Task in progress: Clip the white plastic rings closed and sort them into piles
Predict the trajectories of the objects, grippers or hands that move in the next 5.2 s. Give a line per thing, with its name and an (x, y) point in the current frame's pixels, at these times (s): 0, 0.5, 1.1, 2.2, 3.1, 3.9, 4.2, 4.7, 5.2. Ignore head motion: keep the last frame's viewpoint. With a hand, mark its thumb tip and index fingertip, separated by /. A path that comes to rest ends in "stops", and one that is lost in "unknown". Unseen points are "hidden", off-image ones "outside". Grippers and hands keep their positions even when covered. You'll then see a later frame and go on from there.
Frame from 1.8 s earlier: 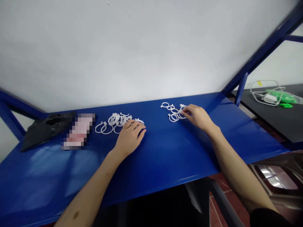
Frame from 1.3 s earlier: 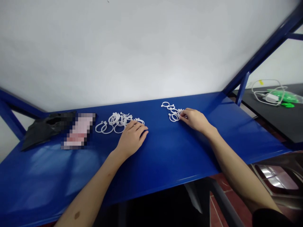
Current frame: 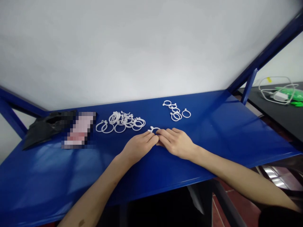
small bunch of white plastic rings: (155, 132) (157, 133) (156, 129) (137, 123) hidden hidden hidden hidden hidden
small bunch of white plastic rings: (177, 115) (177, 115) (177, 115) (178, 115) (161, 129) (157, 131) (150, 125) (135, 122) hidden
pair of white plastic rings: hidden hidden hidden hidden (172, 111) (172, 111) (172, 111) (171, 114) (166, 121)
left hand: (156, 140)/(153, 144) (155, 140)/(154, 146) (157, 136)/(154, 140) (140, 124)/(140, 119) (158, 139)/(161, 135) (154, 135)/(155, 141) (149, 131)/(153, 130) (138, 123)/(136, 119) (140, 124)/(130, 112)
right hand: (158, 141)/(159, 139) (160, 139)/(162, 142) (161, 135)/(160, 137) (180, 119)/(178, 118) (163, 136)/(165, 137) (163, 136)/(162, 140) (159, 133)/(154, 127) (170, 119)/(170, 119) (167, 127)/(167, 128)

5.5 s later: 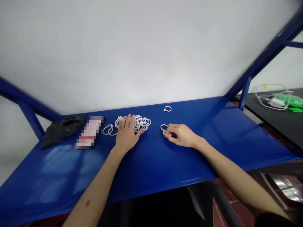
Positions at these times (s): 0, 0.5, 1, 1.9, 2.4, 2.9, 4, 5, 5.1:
white plastic ring: (168, 109) (168, 109) (168, 109) (168, 109) (168, 109) (169, 110) (166, 125) (162, 126) (161, 127)
left hand: (143, 128)/(134, 115) (146, 131)/(141, 117) (147, 132)/(141, 118) (147, 132)/(141, 118) (150, 132)/(146, 118) (161, 142)/(162, 135) (159, 144)/(162, 138) (159, 144)/(160, 138) (157, 141)/(158, 137)
right hand: (167, 135)/(167, 137) (169, 137)/(170, 138) (164, 131)/(167, 130) (161, 131)/(163, 129) (170, 114)/(169, 111) (170, 112)/(169, 110) (169, 129)/(166, 130) (161, 131)/(163, 131) (161, 133)/(163, 133)

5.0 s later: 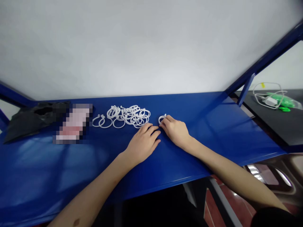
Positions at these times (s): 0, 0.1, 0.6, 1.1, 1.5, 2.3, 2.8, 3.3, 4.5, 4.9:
pile of white plastic rings: (125, 117) (125, 117) (125, 117) (125, 117) (125, 117) (129, 117) (132, 119) (134, 119) stops
pair of white plastic rings: (163, 120) (162, 122) (159, 128) (158, 126) (138, 119) hidden hidden hidden hidden hidden
white plastic ring: (163, 119) (162, 120) (160, 127) (159, 125) (139, 117) hidden hidden hidden hidden hidden
left hand: (159, 138)/(160, 132) (158, 136)/(159, 131) (160, 135)/(158, 139) (158, 131)/(157, 137) (143, 122)/(146, 120) (139, 120)/(127, 107) (132, 114)/(118, 105) (138, 118)/(130, 105) (136, 119)/(129, 107) (135, 119)/(128, 107)
right hand: (161, 124)/(164, 124) (162, 126)/(163, 127) (164, 135)/(163, 137) (163, 133)/(162, 135) (166, 131)/(159, 125) (167, 126)/(163, 123) (156, 126)/(153, 118) (146, 126)/(147, 114) stops

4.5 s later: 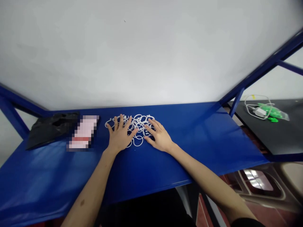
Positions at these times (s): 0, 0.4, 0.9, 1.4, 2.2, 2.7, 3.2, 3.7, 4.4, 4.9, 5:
pile of white plastic rings: (134, 128) (138, 127) (137, 128) (130, 130) (135, 136) (137, 133) (134, 138) (135, 135) stops
white plastic ring: hidden hidden hidden hidden hidden (156, 134) (156, 133) (172, 131) (158, 139) (156, 143) (157, 142)
left hand: (136, 129)/(130, 117) (136, 129)/(130, 117) (133, 128)/(131, 122) (129, 128)/(130, 123) (133, 134)/(137, 129) (134, 135)/(139, 132) (149, 131)/(149, 127) (137, 130)/(146, 125) (153, 133)/(154, 134) (152, 136)/(153, 140) (153, 135)/(154, 139)
right hand: (145, 138)/(144, 126) (147, 136)/(145, 125) (150, 132)/(149, 132) (148, 135)/(148, 131) (150, 134)/(148, 130) (157, 128)/(155, 127) (158, 127)/(155, 124) (172, 123)/(169, 122) (160, 136)/(160, 133) (158, 140)/(155, 139) (158, 138)/(155, 137)

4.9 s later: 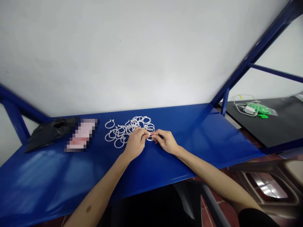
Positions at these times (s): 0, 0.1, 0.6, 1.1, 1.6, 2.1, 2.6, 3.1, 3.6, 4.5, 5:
white plastic ring: (150, 136) (150, 136) (170, 121) stops
white plastic ring: hidden hidden hidden (151, 131) (152, 128) (150, 133) (159, 127) (170, 119) stops
white plastic ring: hidden hidden hidden hidden hidden hidden (151, 133) (151, 133) (151, 133) (152, 133) (169, 121)
left hand: (146, 133)/(148, 137) (148, 133)/(149, 136) (149, 136)/(150, 135) (148, 136)/(150, 137) (148, 130)/(148, 131) (146, 130)/(148, 135) (149, 133)/(150, 133) (150, 137)/(151, 137) (148, 132)/(148, 132) (150, 133)/(150, 131) (149, 134)/(151, 134)
right hand: (153, 135)/(150, 136) (153, 134)/(150, 134) (172, 120)/(171, 119) (156, 129)/(155, 127) (157, 127)/(153, 122) (153, 133)/(150, 132) (161, 123)/(159, 123) (172, 116)/(172, 116) (153, 132)/(152, 129) (155, 131)/(151, 131) (171, 118)/(170, 118)

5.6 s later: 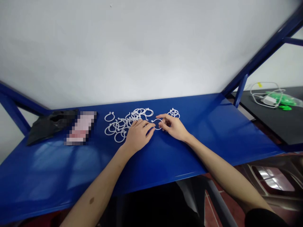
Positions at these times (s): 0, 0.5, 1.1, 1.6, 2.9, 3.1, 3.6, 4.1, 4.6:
white plastic ring: (158, 124) (154, 123) (153, 128) (173, 113) hidden hidden hidden hidden hidden
white plastic ring: hidden hidden hidden hidden (150, 122) (152, 122) (152, 126) (156, 124) (173, 113)
left hand: (153, 128)/(155, 127) (150, 122)/(150, 120) (148, 127)/(151, 128) (145, 125)/(144, 120) (150, 126)/(151, 125) (149, 124)/(150, 123) (150, 125)/(150, 125) (150, 125)/(151, 123) (149, 124)/(149, 124)
right hand: (159, 124)/(155, 119) (157, 123)/(155, 119) (155, 128)/(151, 128) (175, 110)/(174, 107) (156, 126)/(153, 121) (155, 126)/(153, 117) (156, 125)/(152, 124) (159, 122)/(155, 120) (171, 112)/(169, 107)

